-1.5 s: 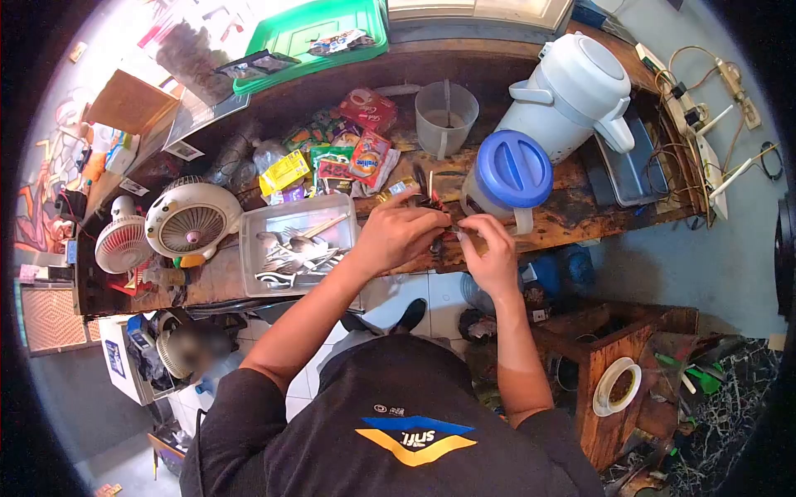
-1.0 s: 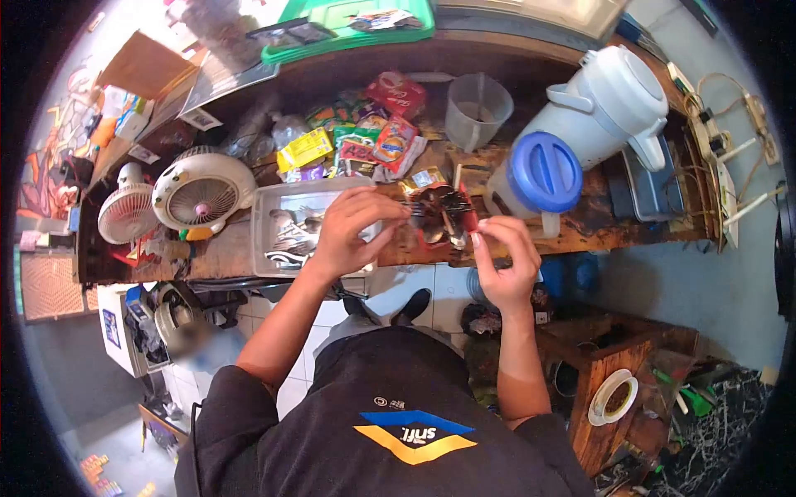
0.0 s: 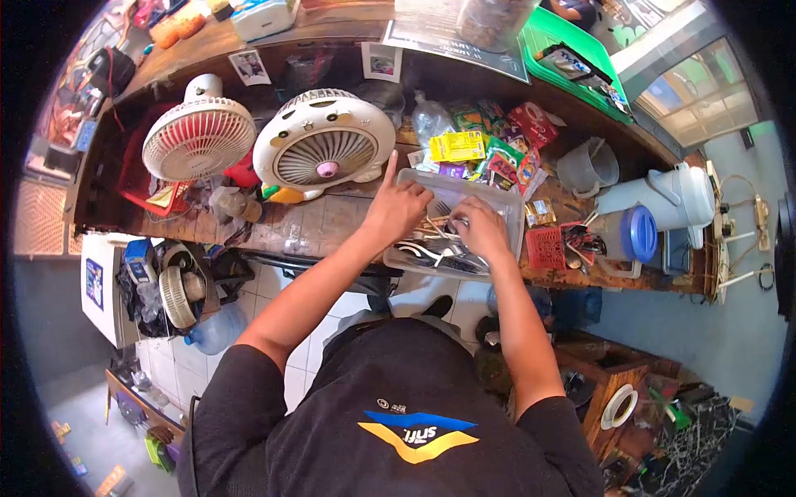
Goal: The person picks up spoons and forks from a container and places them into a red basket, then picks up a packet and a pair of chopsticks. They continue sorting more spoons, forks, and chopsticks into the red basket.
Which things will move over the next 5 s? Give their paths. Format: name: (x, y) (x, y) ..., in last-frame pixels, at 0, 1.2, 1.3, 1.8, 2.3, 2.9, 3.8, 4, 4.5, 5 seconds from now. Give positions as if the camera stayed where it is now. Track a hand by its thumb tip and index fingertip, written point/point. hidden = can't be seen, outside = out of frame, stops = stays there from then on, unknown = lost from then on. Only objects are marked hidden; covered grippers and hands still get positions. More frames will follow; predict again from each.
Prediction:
metal fork: hidden (444, 193) (473, 197) (615, 237) (605, 248) (591, 248) hidden hidden hidden hidden
metal fork: hidden (489, 227) (520, 231) (639, 270) (613, 259) (598, 257) hidden hidden hidden hidden
left hand: (418, 215)/(427, 199) (438, 189)/(447, 176) (465, 188)/(476, 176) (605, 230)/(620, 227) (595, 245)/(610, 241) (580, 249)/(591, 240) (408, 209)/(414, 196) (407, 229)/(408, 220) (405, 229)/(406, 209) (407, 226)/(413, 210)
right hand: (456, 223)/(456, 218) (508, 233)/(513, 226) (541, 239)/(548, 233) (647, 279)/(654, 279) (614, 267)/(619, 264) (601, 263)/(604, 257) (473, 235)/(473, 223) (457, 234)/(460, 225) stops

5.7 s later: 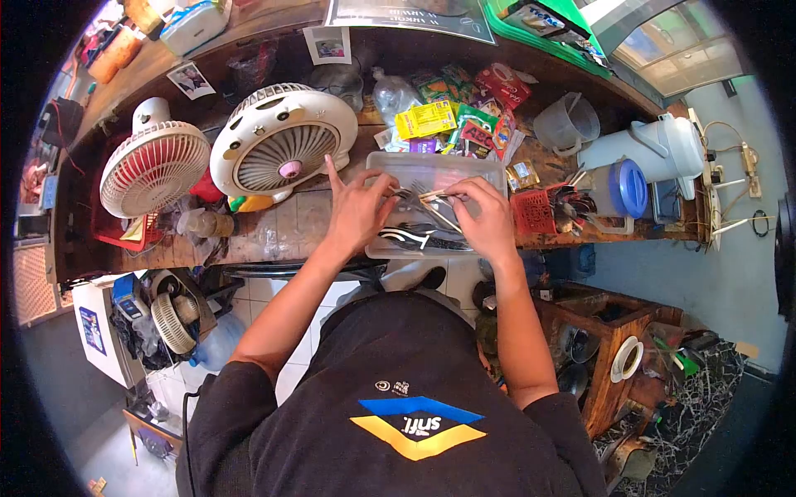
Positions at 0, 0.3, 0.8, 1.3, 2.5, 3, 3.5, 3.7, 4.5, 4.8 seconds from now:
metal fork: (408, 198) (402, 200) (397, 191) (401, 189) (622, 208) (596, 214) (589, 213) hidden hidden hidden
metal fork: (438, 200) (435, 201) (432, 204) (438, 208) (632, 228) (592, 224) (583, 223) hidden hidden hidden
left hand: (392, 198)/(395, 185) (389, 203)/(393, 182) (380, 182)/(390, 168) (383, 174)/(391, 166) (611, 201)/(624, 203) (589, 214)/(598, 211) (579, 214)/(591, 206) (559, 205)/(569, 197) (379, 214)/(383, 203) (371, 218)/(374, 207)
right hand: (455, 200)/(452, 191) (454, 202)/(450, 192) (451, 210)/(446, 200) (454, 211)/(454, 202) (634, 235)/(642, 235) (595, 232)/(598, 230) (588, 232)/(592, 224) (591, 236)/(596, 226) (429, 238)/(429, 224) (423, 226)/(421, 213)

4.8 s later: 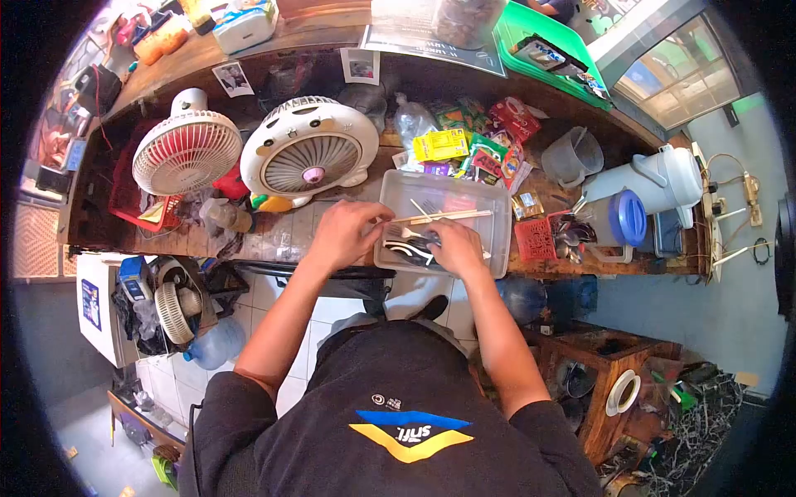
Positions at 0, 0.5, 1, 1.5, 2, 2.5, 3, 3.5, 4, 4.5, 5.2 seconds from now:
metal fork: hidden hidden (414, 221) (408, 209) (385, 214) (388, 209) (538, 210) (606, 224) (586, 233) (582, 234) hidden
metal fork: hidden hidden hidden hidden (421, 236) (439, 215) (596, 234) (613, 244) (591, 237) (586, 238) hidden
left hand: (383, 228)/(387, 218) (395, 231)/(393, 220) (394, 220)/(395, 218) (394, 200)/(389, 196) (379, 204)/(376, 198) (386, 201)/(384, 195) (538, 197)/(544, 190) (600, 221)/(609, 215) (582, 231)/(586, 224) (574, 233)/(585, 227) (421, 209)/(420, 198)
right hand: (430, 244)/(430, 232) (426, 246)/(423, 234) (424, 240)/(421, 226) (440, 225)/(441, 218) (424, 241)/(424, 231) (435, 218)/(438, 211) (606, 244)/(620, 246) (618, 252)/(628, 251) (592, 241)/(598, 235) (588, 248)/(599, 228) (481, 233)/(483, 230)

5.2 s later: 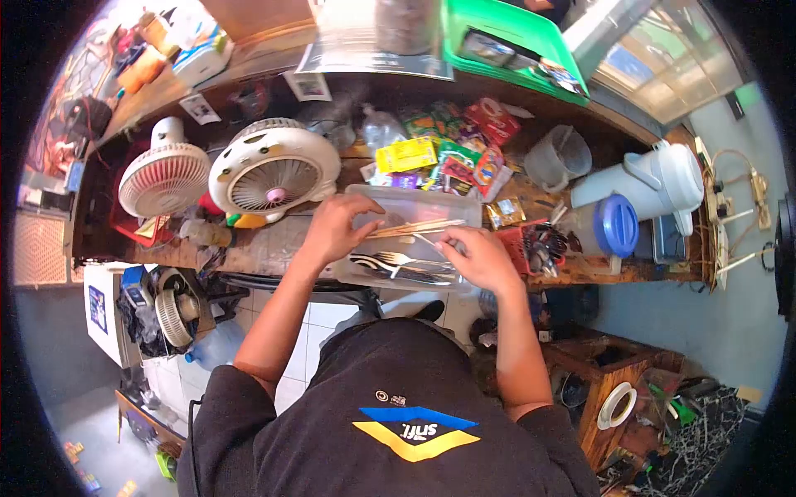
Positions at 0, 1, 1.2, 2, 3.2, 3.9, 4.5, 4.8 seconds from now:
wooden chopstick: (410, 226) (409, 228) (458, 230) (458, 231) (619, 267) (582, 254) (574, 252) (574, 252)
wooden chopstick: (413, 231) (414, 233) (429, 229) (424, 209) (529, 214) (538, 238) hidden hidden
left hand: (378, 225)/(376, 214) (378, 238)/(380, 224) (386, 234)/(389, 222) (381, 226)/(384, 221) (552, 222)/(552, 208) (562, 249)/(569, 232) (426, 210)/(424, 197) (362, 230)/(360, 221)
right hand: (439, 248)/(444, 244) (438, 225)/(445, 218) (454, 233)/(460, 228) (454, 234)/(458, 228) (605, 265)/(609, 261) (573, 261)/(584, 250) (459, 274)/(461, 261) (379, 270)/(381, 254)

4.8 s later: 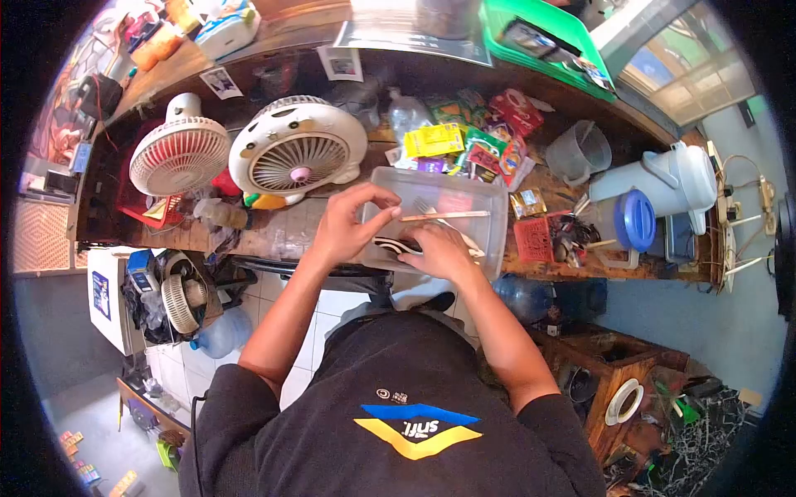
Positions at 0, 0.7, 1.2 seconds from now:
right hand: (405, 255)/(407, 239) (426, 210)/(425, 197) (420, 214)/(417, 202)

